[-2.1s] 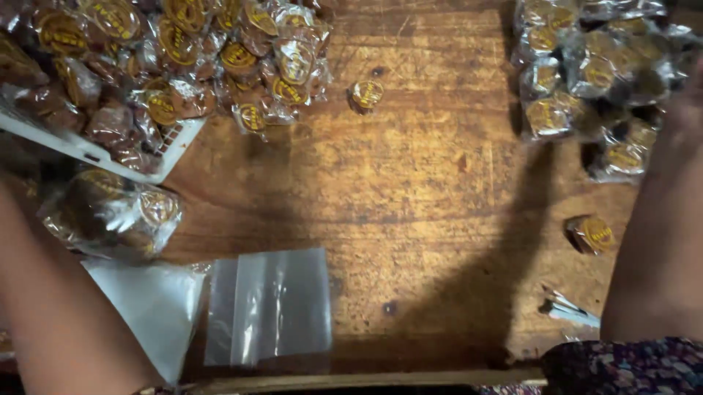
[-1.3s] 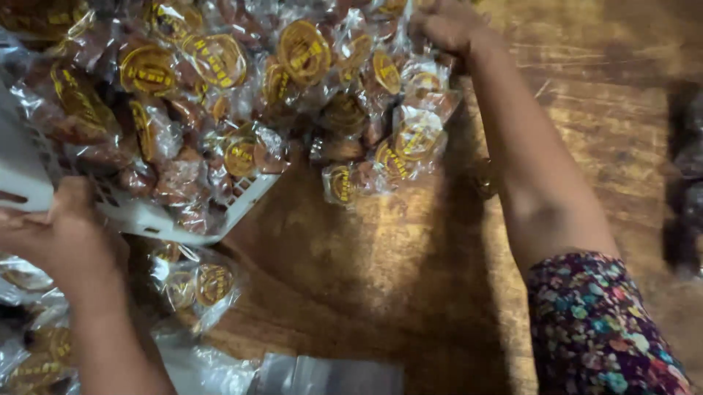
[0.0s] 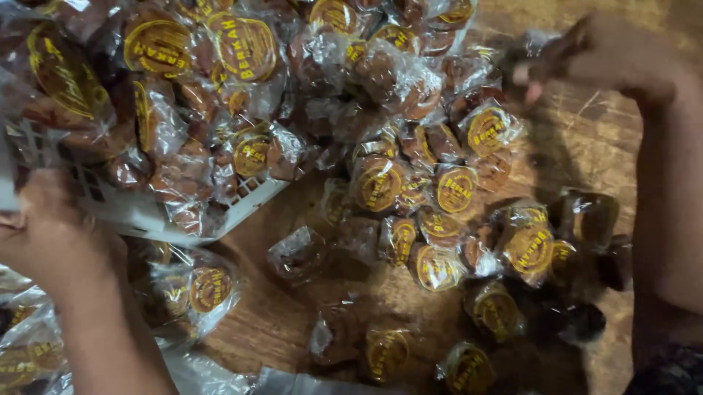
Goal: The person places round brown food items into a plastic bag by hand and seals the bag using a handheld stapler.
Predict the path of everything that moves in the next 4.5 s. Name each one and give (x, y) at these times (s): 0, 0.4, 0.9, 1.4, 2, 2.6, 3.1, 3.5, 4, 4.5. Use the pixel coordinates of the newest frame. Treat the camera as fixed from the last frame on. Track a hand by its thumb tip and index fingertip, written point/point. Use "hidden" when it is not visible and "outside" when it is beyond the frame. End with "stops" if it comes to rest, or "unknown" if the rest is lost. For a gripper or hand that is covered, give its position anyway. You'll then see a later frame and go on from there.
white plastic basket of wrapped brown rounds: (187, 104) (190, 106) (177, 97) (476, 108) outside outside (628, 200) (700, 296) (619, 363) (619, 363)
clear plastic bag: (324, 386) (324, 386) (324, 386) (324, 386) (324, 386) (324, 386) (324, 386) (324, 386) (324, 386) (308, 383)
left hand: (52, 175)/(32, 220) (67, 168)/(17, 192) (94, 181)/(18, 141) (259, 128)/(253, 123) (431, 291)/(428, 247) (463, 337)/(458, 336) (409, 223)/(373, 172) (467, 267)/(427, 202) outside outside
right hand: (529, 59)/(534, 71) (462, 84)/(454, 61) (527, 5)/outside outside outside outside outside outside outside outside

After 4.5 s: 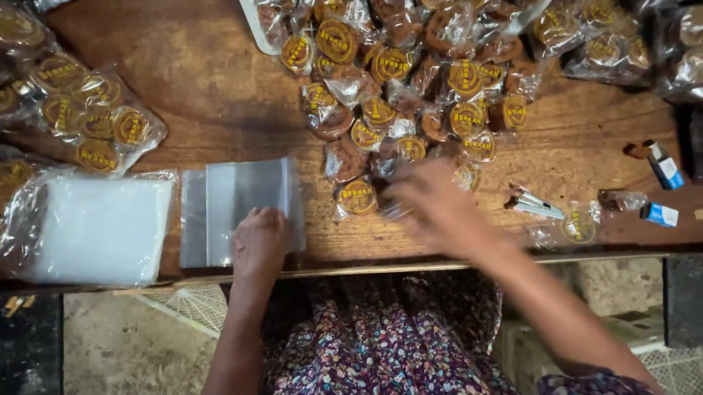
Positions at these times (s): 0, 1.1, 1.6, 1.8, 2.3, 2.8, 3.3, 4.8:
clear plastic bag: (250, 203) (228, 207) (133, 135) (232, 176) (284, 181) (297, 195) (308, 190) (314, 177)
wrapped brown round with yellow label: hidden (463, 173) (437, 170) (428, 175) (379, 245) (374, 221) (355, 198) (332, 178)
wrapped brown round with yellow label: hidden hidden hidden (497, 206) (497, 206) (497, 206) (497, 206) (347, 210)
left hand: (278, 214)/(275, 229) (224, 220)/(235, 207) (222, 202)/(233, 181) (281, 219)/(293, 202) (350, 245)/(351, 188) (353, 250)/(363, 193) (353, 240)/(363, 202) (372, 250)/(386, 194)
right hand: (393, 214)/(387, 191) (459, 185)/(471, 158) (423, 184)/(449, 146) (420, 188)/(443, 148) (383, 247)/(365, 213) (362, 228)/(366, 203) (366, 228)/(375, 208) (366, 227)/(365, 217)

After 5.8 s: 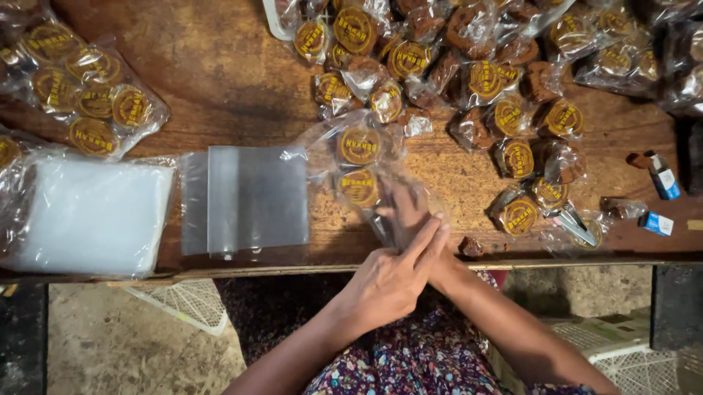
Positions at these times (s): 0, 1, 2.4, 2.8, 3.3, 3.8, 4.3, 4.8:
clear plastic bag: (368, 181) (403, 226) (405, 208) (367, 193) (363, 192) (364, 190) (362, 193) (373, 197)
wrapped brown round with yellow label: (359, 145) (373, 169) (389, 157) (369, 139) (356, 143) stops
wrapped brown round with yellow label: (358, 185) (360, 198) hidden (336, 157) (325, 165) stops
wrapped brown round with yellow label: (514, 212) (514, 212) (520, 214) (539, 213) (552, 174) (460, 294) (376, 222) (360, 184)
left hand: (407, 277)/(444, 227) (382, 168)/(357, 141) (387, 175)/(382, 136) (416, 230)/(402, 182) (403, 263)/(411, 257) (395, 271)/(408, 227) (406, 273)/(431, 232) (430, 305)/(462, 259)
right hand: (381, 210)/(389, 175) (359, 216)/(368, 205) (509, 235)/(511, 208) (548, 218)/(552, 201) (535, 194)/(569, 156) (471, 285)/(435, 246) (395, 232)/(388, 208) (368, 207)/(370, 199)

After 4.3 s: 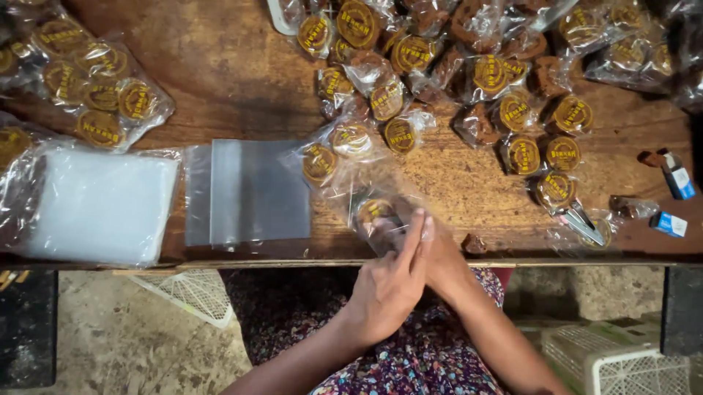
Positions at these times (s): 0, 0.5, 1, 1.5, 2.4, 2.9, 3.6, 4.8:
clear plastic bag: (362, 187) (374, 191) (383, 200) (389, 200) (378, 188) (373, 181) (361, 176) (362, 181)
wrapped brown round with yellow label: (376, 216) (362, 178) hidden hidden hidden (355, 165) stops
wrapped brown round with yellow label: (521, 154) (521, 154) (521, 154) (479, 165) (497, 173) (488, 217) (485, 179) (412, 218)
left hand: (405, 267)/(431, 226) (429, 300)/(462, 253) (390, 181)/(380, 138) (388, 180)/(381, 139) (380, 164)/(378, 124) (410, 254)/(429, 241) (380, 247)/(404, 219) (419, 268)/(443, 227)
right hand: (396, 226)/(389, 203) (369, 201)/(372, 193) (415, 249)/(403, 243) (494, 179)/(509, 148) (506, 160)/(487, 137) (508, 149)/(511, 159) (488, 191)/(493, 156) (431, 228)/(422, 237)

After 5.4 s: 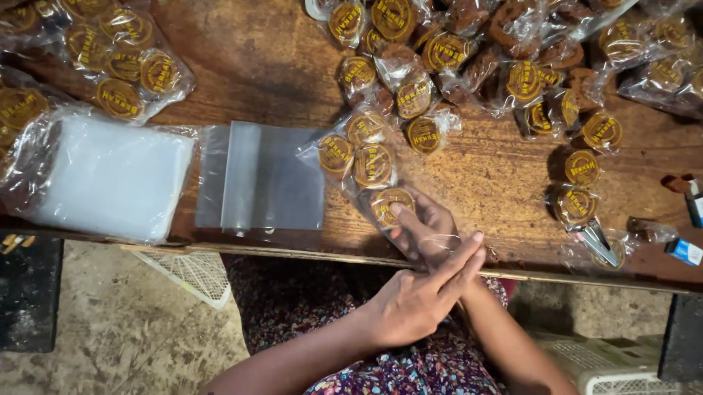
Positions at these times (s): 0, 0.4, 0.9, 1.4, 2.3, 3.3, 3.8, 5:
clear plastic bag: (387, 187) (385, 191) (398, 203) (396, 197) (382, 185) (387, 181) (404, 189) (389, 173)
wrapped brown round with yellow label: (391, 205) hidden hidden hidden (431, 206) (431, 206) (431, 206) (436, 198)
wrapped brown round with yellow label: (424, 135) (424, 135) (424, 135) (496, 183) (516, 185) (432, 199) (438, 190) (422, 166)
left hand: (441, 294)/(481, 261) (413, 186)/(400, 137) (415, 187)/(400, 142) (413, 181)/(400, 142) (438, 260)/(438, 235) (450, 276)/(479, 228) (357, 184)/(394, 145) (469, 197)/(475, 196)
right hand: (393, 207)/(395, 185) (400, 226)/(403, 211) (432, 165)/(454, 137) (506, 205)/(499, 178) (508, 206)/(525, 172) (452, 223)/(443, 213) (430, 207)/(443, 197) (439, 201)/(443, 201)

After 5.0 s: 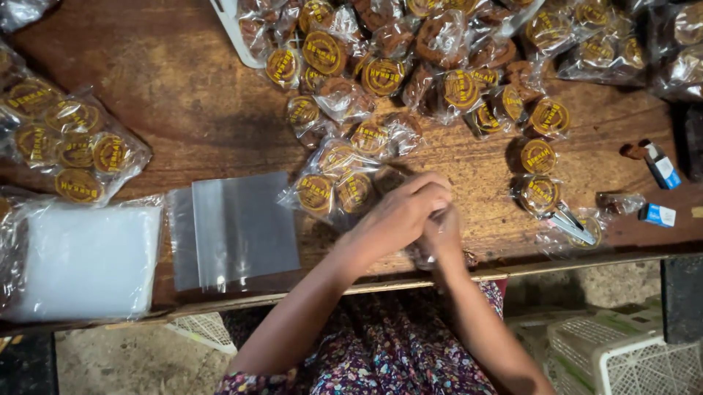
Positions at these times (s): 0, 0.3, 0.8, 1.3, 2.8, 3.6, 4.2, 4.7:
clear plastic bag: (357, 195) (376, 205) (368, 204) (364, 204) (386, 207) (381, 213) (379, 204) (390, 207)
wrapped brown round with yellow label: (337, 160) (337, 160) (337, 160) (337, 160) (334, 186) stops
wrapped brown round with yellow label: (314, 192) (314, 192) (314, 192) (314, 192) (331, 223) (319, 220) stops
wrapped brown round with yellow label: (354, 192) (354, 192) (354, 192) (354, 192) (363, 206) hidden hidden hidden
wrapped brown round with yellow label: (384, 230) (388, 225) (377, 228) (352, 235) (397, 227) stops
wrapped brown round with yellow label: (390, 181) (403, 189) (387, 183) (390, 187) (395, 180) (405, 183) (405, 183) hidden
left hand: (433, 207)/(439, 205) (391, 248)/(399, 186) (392, 246)/(401, 191) (420, 244)/(421, 232) (327, 174)/(310, 154) (408, 240)/(412, 191) (413, 238)/(409, 185) (413, 235)/(408, 185)
right hand: (414, 211)/(419, 209) (413, 231)/(409, 206) (382, 234)/(384, 223) (393, 233)/(392, 224) (416, 228)/(417, 208) (412, 229)/(409, 213) (424, 183)/(422, 187) (484, 186)/(430, 182)

